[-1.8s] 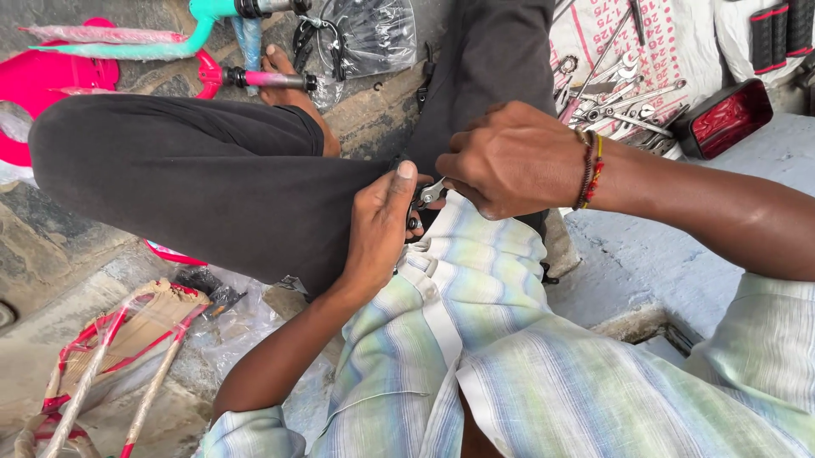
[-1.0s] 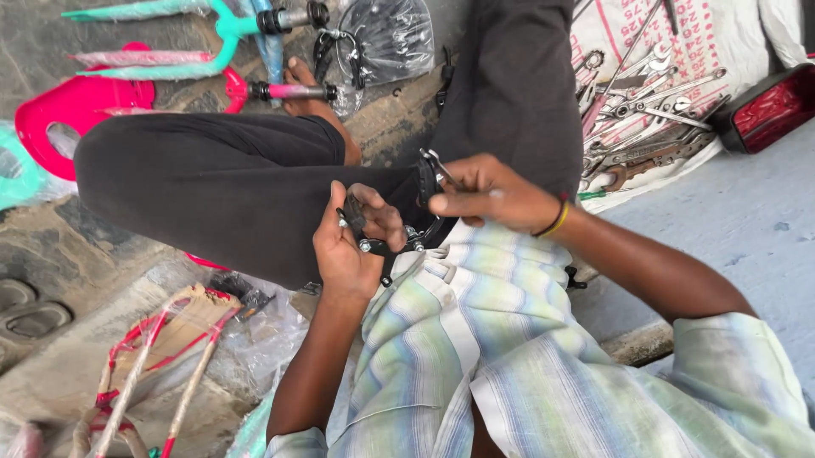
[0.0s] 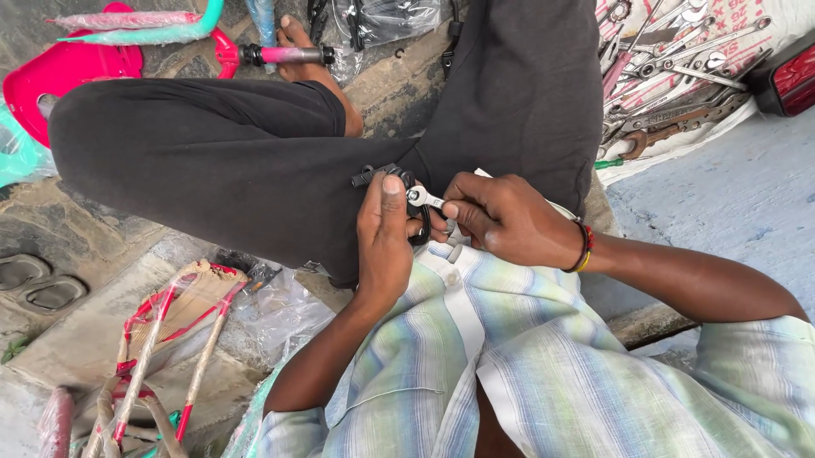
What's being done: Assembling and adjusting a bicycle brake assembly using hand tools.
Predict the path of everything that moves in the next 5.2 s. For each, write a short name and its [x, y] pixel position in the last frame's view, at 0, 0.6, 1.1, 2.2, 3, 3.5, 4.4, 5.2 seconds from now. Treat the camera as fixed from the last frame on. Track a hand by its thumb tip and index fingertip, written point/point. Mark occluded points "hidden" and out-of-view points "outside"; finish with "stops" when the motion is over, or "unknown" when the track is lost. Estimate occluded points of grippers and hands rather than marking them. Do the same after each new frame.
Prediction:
small silver open-end wrench: [433, 201] [363, 174] [420, 194] hidden [451, 179] [454, 177] [451, 182] [454, 160]
black caliper brake: [407, 197] [412, 211] [427, 216] [434, 195] [438, 204] [440, 200] [437, 203] [433, 204]
left hand: [389, 177]/[422, 197] [371, 169]/[416, 175] [371, 156]/[425, 172] [407, 166]/[435, 157] [397, 152]/[443, 160] [408, 158]/[449, 170] [397, 161]/[444, 169] [392, 165]/[439, 174]
right hand: [448, 208]/[451, 217] [415, 210]/[408, 177] [432, 205]/[430, 179] [471, 224]/[463, 211] [456, 184]/[455, 171] [457, 188]/[454, 176] [444, 199]/[454, 182] [466, 162]/[465, 141]

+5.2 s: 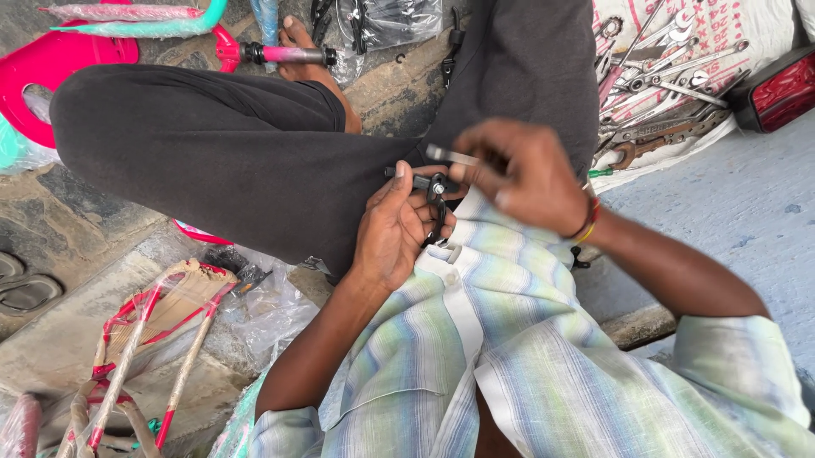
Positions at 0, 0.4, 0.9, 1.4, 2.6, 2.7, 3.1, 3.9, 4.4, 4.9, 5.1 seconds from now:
small silver open-end wrench: [456, 158] [444, 179] [446, 189] [449, 199] [446, 202] [454, 190] [443, 187] [439, 184] outside outside outside
black caliper brake: [433, 201] [434, 207] [430, 211] [426, 213] [426, 211] [428, 207] [426, 206] [426, 204] outside outside outside
left hand: [394, 160]/[440, 171] [395, 170]/[440, 179] [392, 178]/[435, 188] [383, 177]/[437, 179] [384, 178]/[432, 179] [390, 174]/[439, 178] [390, 172]/[438, 173] [391, 173]/[435, 179] outside [355, 6]/[345, 35] [378, 40]/[350, 43]
right hand: [467, 161]/[467, 140] [486, 173]/[453, 167] [455, 188]/[451, 174] [467, 187]/[469, 175] [449, 202]/[460, 199] [457, 197]/[474, 183] [451, 188]/[469, 176] [441, 186]/[458, 172] outside outside outside

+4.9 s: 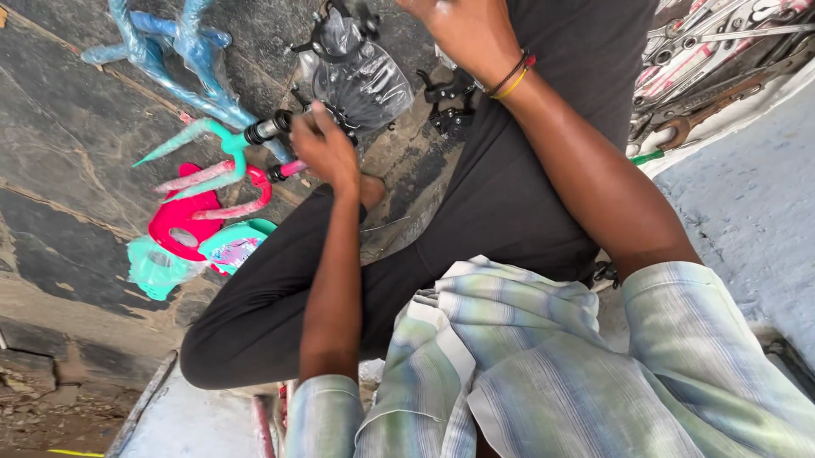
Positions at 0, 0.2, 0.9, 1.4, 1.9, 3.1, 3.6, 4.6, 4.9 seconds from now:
small silver open-end wrench: [369, 75] [375, 62] [392, 22] [390, 20] [367, 33] [404, 321] [362, 373] [385, 353] [377, 285]
black caliper brake: [326, 112] [326, 114] [334, 104] [341, 127] [322, 231] [301, 406] [344, 392] [357, 374] [369, 354]
left hand: [318, 103]/[323, 126] [354, 112]/[333, 123] [363, 121]/[306, 108] [377, 138]/[316, 123] [312, 322]/[346, 188] outside/[317, 362] [385, 445]/[344, 366] [396, 428]/[357, 348] [400, 428]/[360, 352]
right hand: [409, 2]/[411, 2] [410, 11]/[407, 9] [386, 27]/[415, 33] [385, 27]/[412, 29] [379, 47]/[380, 50] [384, 312]/[361, 301] [352, 354]/[345, 375] [336, 341]/[366, 329] [344, 292]/[393, 280]

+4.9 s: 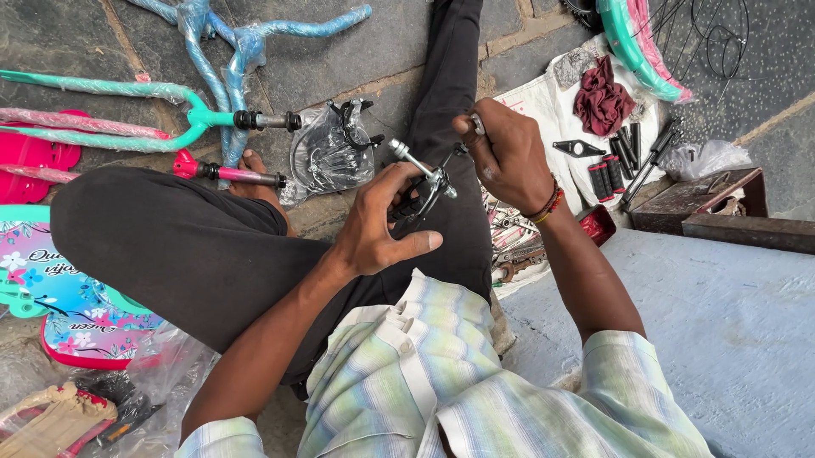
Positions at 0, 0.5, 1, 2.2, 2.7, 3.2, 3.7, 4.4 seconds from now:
small silver open-end wrench: [478, 126] [457, 164] hidden hidden [460, 164] [464, 183] [463, 212] [481, 179]
black caliper brake: [430, 182] [416, 172] [430, 171] [423, 181] [427, 183] [440, 193] [441, 178] [440, 184]
left hand: [433, 242]/[431, 174] [420, 231]/[425, 170] [427, 225]/[430, 172] [426, 213]/[430, 209] [427, 222]/[441, 189] [432, 241]/[446, 191] [449, 231]/[448, 169] [451, 248]/[439, 159]
right hand: [453, 125]/[475, 137] [458, 169]/[449, 153] [483, 146]/[455, 148] [468, 153]/[453, 154] [501, 152]/[470, 150] [478, 184]/[464, 180] [449, 190]/[465, 176] [469, 184]/[457, 198]

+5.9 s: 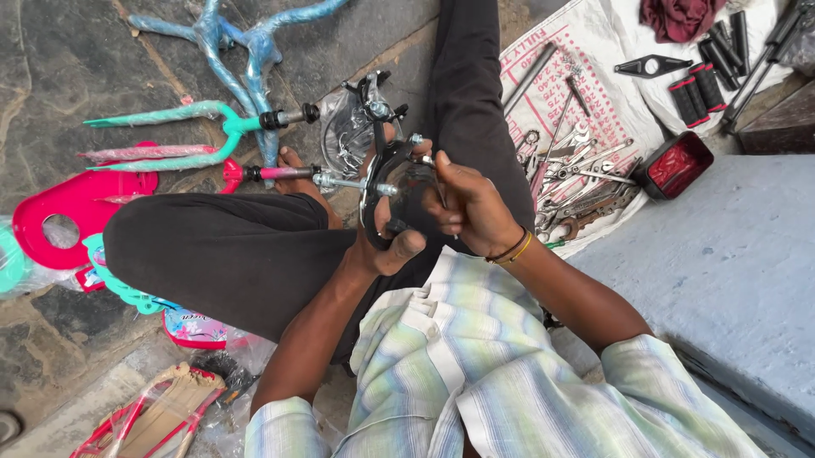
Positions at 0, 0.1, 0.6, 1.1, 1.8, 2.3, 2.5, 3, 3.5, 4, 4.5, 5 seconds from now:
small silver open-end wrench: [439, 188] [430, 164] [444, 146] [419, 169] [402, 183] [412, 205] [417, 215] [401, 232] [428, 223] [425, 226] [407, 245] [418, 251]
black caliper brake: [386, 188] [391, 190] [383, 221] [379, 219] [388, 179] [401, 245] [404, 258] [397, 255] [402, 264] [398, 266] [401, 277] [404, 280]
left hand: [409, 245]/[391, 141] [436, 246]/[439, 195] [320, 204]/[332, 176] [326, 173]/[352, 157] [393, 185]/[401, 166] [441, 293]/[427, 254] [435, 278]/[425, 249] [425, 272]/[415, 258] [365, 225]/[409, 229] [365, 228]/[409, 239] [372, 232]/[411, 240] [380, 237]/[417, 245]
right hand: [455, 144]/[421, 177] [447, 132]/[411, 175] [425, 177]/[413, 178] [393, 192]/[396, 183] [403, 194]/[407, 207] [450, 269]/[458, 259] [432, 252]/[425, 238] [419, 248]/[397, 226] [423, 255]/[417, 225] [421, 248]/[412, 231] [409, 259]/[416, 244] [455, 240]/[411, 237]

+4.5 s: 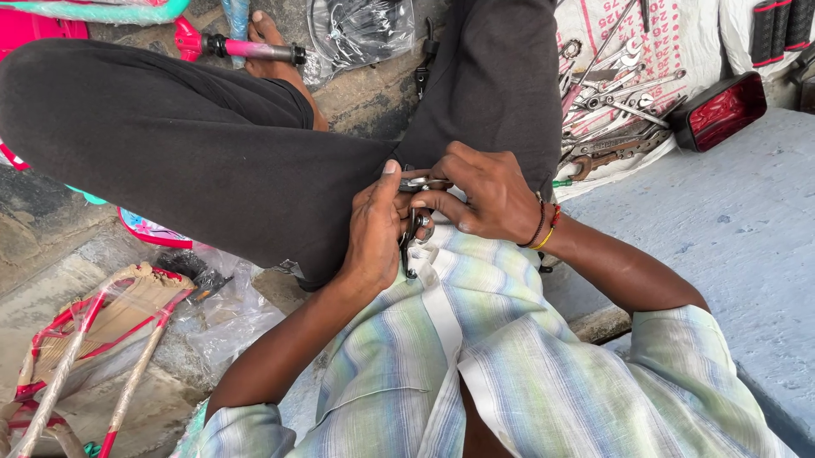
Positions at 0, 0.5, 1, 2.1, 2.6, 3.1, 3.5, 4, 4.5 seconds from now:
small silver open-end wrench: [427, 183] [439, 193] [461, 180] [448, 211] [435, 201] [464, 192] [442, 199] [464, 188] [447, 198]
left hand: [388, 162]/[429, 178] [397, 169]/[436, 185] [390, 173]/[432, 186] [394, 170]/[435, 185] [396, 172]/[435, 194] [399, 171]/[444, 189] [404, 172]/[439, 197] [407, 172]/[448, 191] [406, 171]/[443, 191]
right hand: [426, 200]/[437, 184] [485, 187]/[434, 175] [492, 192]/[476, 192] [470, 218]/[469, 218] [463, 190]/[429, 186] [493, 206]/[477, 195] [477, 198]/[448, 185] [491, 190]/[486, 181] [470, 190]/[467, 182]

